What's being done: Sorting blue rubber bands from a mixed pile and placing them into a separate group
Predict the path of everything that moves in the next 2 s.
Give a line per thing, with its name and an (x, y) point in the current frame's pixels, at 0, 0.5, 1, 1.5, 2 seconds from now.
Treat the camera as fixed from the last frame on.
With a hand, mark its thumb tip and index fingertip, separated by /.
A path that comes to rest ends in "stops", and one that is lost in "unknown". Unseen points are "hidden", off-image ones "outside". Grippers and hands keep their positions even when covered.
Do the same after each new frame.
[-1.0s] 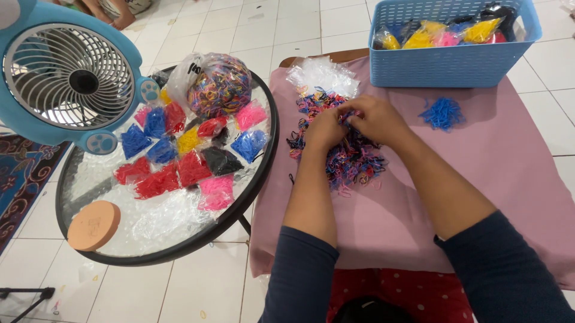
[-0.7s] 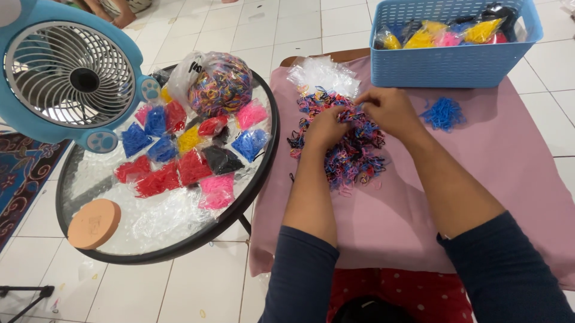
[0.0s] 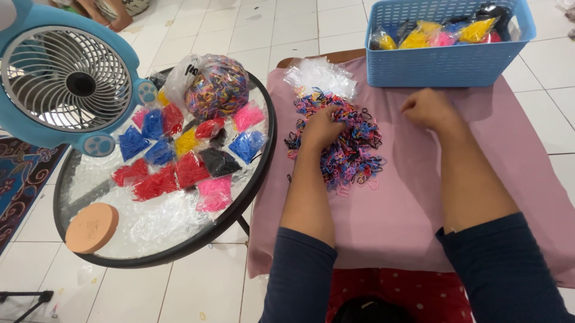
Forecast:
blue rubber band: hidden hidden (357, 116) (413, 120) hidden
right hand: (408, 112)/(401, 109) (368, 123)/(368, 122) (360, 118)/(355, 114) (421, 113)/(412, 107) (415, 112)/(409, 109)

